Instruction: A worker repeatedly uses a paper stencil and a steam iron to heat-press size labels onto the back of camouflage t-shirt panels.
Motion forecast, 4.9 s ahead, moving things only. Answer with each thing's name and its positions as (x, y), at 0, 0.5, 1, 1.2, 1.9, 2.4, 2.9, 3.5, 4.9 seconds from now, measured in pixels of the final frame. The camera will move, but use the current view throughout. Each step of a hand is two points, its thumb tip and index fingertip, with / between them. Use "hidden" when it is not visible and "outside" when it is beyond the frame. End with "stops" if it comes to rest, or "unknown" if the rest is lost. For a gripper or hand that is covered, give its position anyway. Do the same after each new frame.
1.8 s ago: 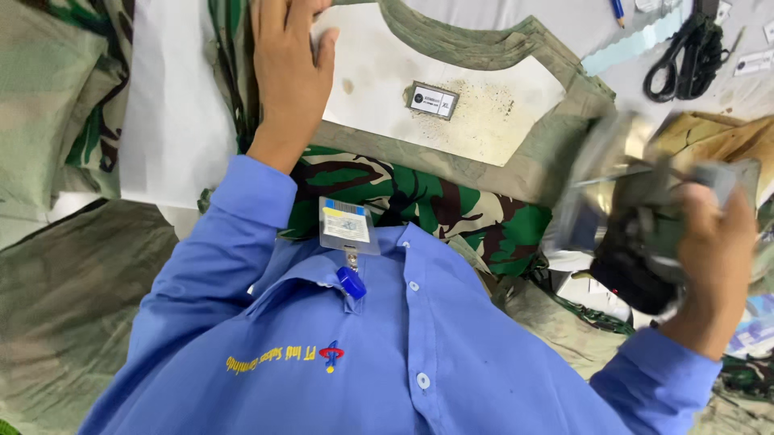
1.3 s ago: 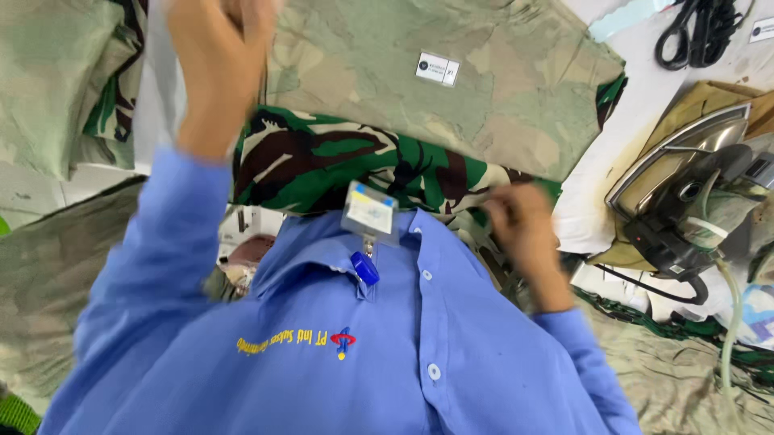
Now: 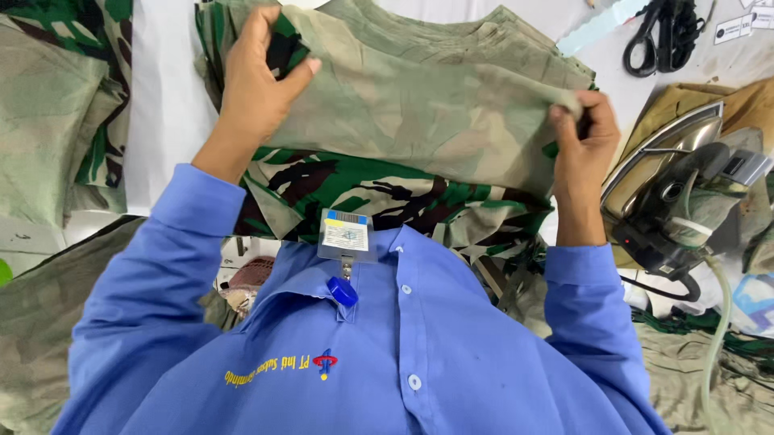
white paper stencil: hidden hidden hidden (403, 2) (412, 86) (411, 75) (413, 77) (417, 80) (415, 88)
white XL size label: hidden hidden hidden hidden hidden outside (508, 67) (508, 99) (415, 92)
camouflage t-shirt panel: (405, 115) (407, 92) (404, 138) stops
left hand: (317, 64)/(298, 29) (369, 131)/(332, 29) unknown
right hand: (553, 116)/(557, 113) (571, 98)/(574, 63) (520, 102)/(522, 84) (558, 110)/(549, 77) (507, 77)/(536, 107) outside (519, 68)/(523, 73) (519, 110)/(524, 107) (747, 166)/(744, 193)

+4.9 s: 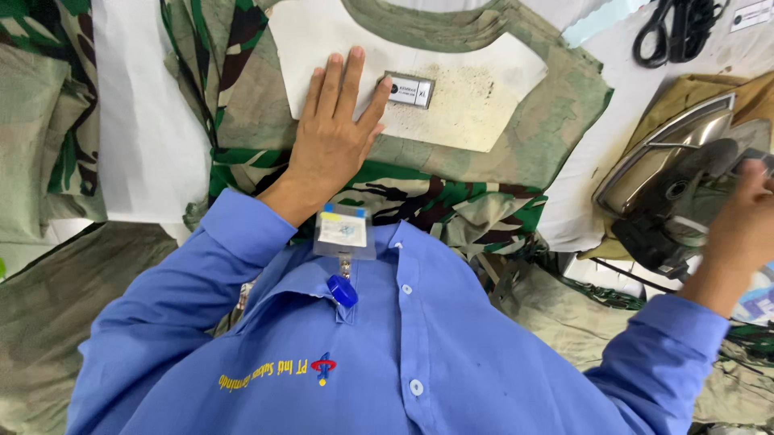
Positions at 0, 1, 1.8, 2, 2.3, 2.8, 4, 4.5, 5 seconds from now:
white paper stencil: (409, 85) (395, 75) (414, 67) hidden hidden hidden hidden hidden hidden
steam iron: (680, 184) (477, 127) (679, 183) stops
camouflage t-shirt panel: (405, 199) (405, 199) (405, 199) (405, 199) (382, 214) (406, 169) (403, 97) (404, 153) (404, 153)
left hand: (382, 126)/(391, 82) (369, 117)/(371, 76) (269, 30)/(253, 58) unknown
right hand: (757, 160)/(751, 187) (451, 167)/(476, 130) (732, 168)/(753, 172) (579, 220)/(566, 218) (499, 236)/(511, 235) (574, 144)/(579, 127) (538, 100)/(556, 62) (497, 111)/(510, 77) (510, 118)/(521, 91)

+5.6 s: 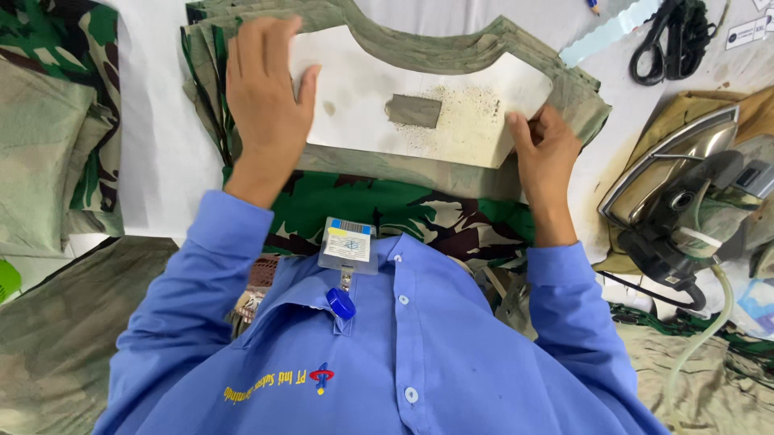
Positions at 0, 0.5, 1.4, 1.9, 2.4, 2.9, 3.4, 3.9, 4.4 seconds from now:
white paper stencil: (415, 104) (426, 95) (398, 89) (413, 98) (406, 95) (410, 98) (410, 107) (412, 107) (396, 94)
steam iron: (683, 196) (683, 196) (683, 196) (683, 196) (683, 196) (683, 196) (679, 194) (576, 172) (470, 144)
white XL size label: hidden hidden outside (473, 116) (467, 119) (416, 112) (413, 114) (414, 114) hidden
left hand: (321, 72)/(305, 40) (394, 131)/(385, 76) (391, 127)/(377, 76) (389, 135)/(384, 83) (386, 135)/(381, 82) (353, 127)/(399, 102) (359, 133)/(396, 107) (348, 133)/(396, 109) (370, 134)/(377, 100)
right hand: (514, 117)/(522, 136) (517, 123)/(518, 97) outside (482, 129)/(484, 121) (471, 130)/(476, 117) (523, 142)/(531, 126) (753, 173)/(750, 193) (598, 161)/(618, 143) (448, 185)/(472, 148)

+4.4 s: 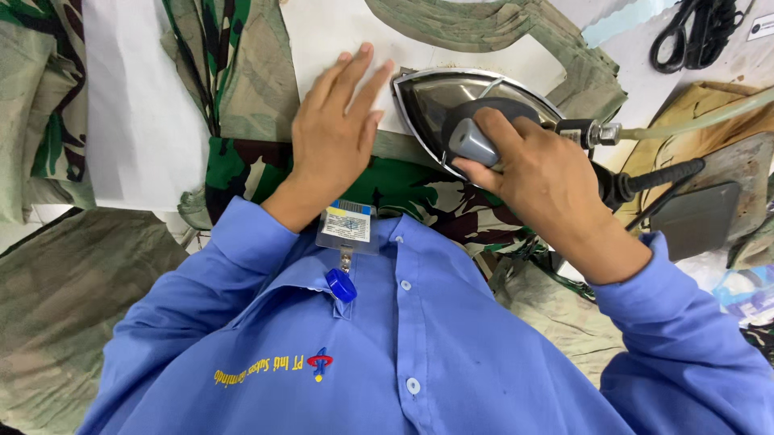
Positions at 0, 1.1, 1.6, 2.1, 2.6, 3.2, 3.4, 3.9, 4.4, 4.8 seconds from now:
white paper stencil: (417, 66) hidden hidden outside outside outside outside outside outside (435, 133)
steam iron: (486, 127) (686, 186) stops
camouflage t-shirt panel: (399, 187) (377, 188) (414, 181) (445, 133) (449, 156) (449, 102) (443, 104) (408, 101) (420, 154) (420, 154)
left hand: (377, 109)/(388, 70) (221, 44)/(218, 42) (266, 152)/(273, 159) (430, 102)/(371, 69) (254, 62)/(278, 41) (343, 51)/(320, 40) (324, 32)/(305, 28) (341, 70)/outside outside (335, 52)/(323, 44)
right hand: (458, 170)/(488, 131) (498, 206)/(503, 203) (578, 183)/(572, 189) (587, 137)/(578, 153) (622, 164)/(630, 155) (385, 160)/(391, 133) (398, 164)/(391, 166) (522, 101)/(537, 67) (541, 104)/(555, 73) (538, 119)/(554, 138)

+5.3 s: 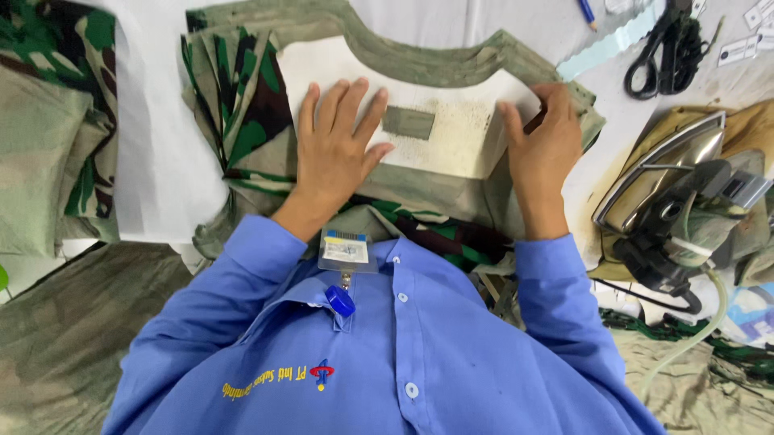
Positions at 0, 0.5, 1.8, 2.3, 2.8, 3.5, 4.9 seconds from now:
white paper stencil: (409, 116) (400, 97) (426, 124) (412, 117) (415, 128) (394, 117) hidden
steam iron: (675, 203) (675, 203) (675, 203) (675, 203) (671, 205) (479, 171) (669, 207)
white XL size label: hidden outside (488, 125) (414, 120) (413, 124) (399, 125) (411, 131)
left hand: (392, 146)/(384, 97) (395, 148)/(386, 94) (396, 149)/(387, 104) (394, 147)/(386, 107) (387, 154)/(397, 116) (389, 153)/(395, 118) unknown
right hand: (503, 104)/(530, 101) outside (495, 138)/(497, 128) (466, 159)/(482, 135) (726, 199)/(719, 221) (467, 208)/(492, 172) (489, 233)/(484, 226)

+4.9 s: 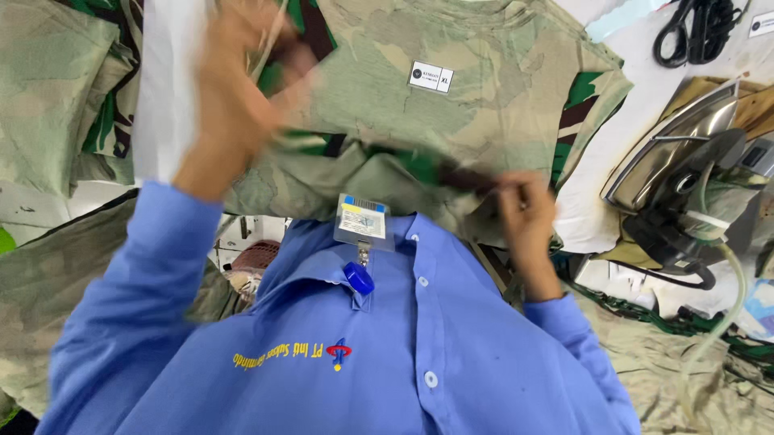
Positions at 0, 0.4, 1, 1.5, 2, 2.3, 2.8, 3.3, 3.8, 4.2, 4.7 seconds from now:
white paper stencil: hidden hidden hidden hidden hidden hidden (446, 88) (434, 58) (433, 50) (429, 52) (426, 50)
camouflage t-shirt panel: (387, 184) (445, 165) (418, 106) (426, 106) (417, 154) stops
right hand: (503, 192)/(497, 184) (563, 153)/(561, 157) (605, 87)/(608, 73) (510, 90)/(505, 77) (535, 66)/(549, 39) (539, 72)/(547, 50) (545, 113)/(547, 104) (536, 79)/(558, 89) outside outside outside

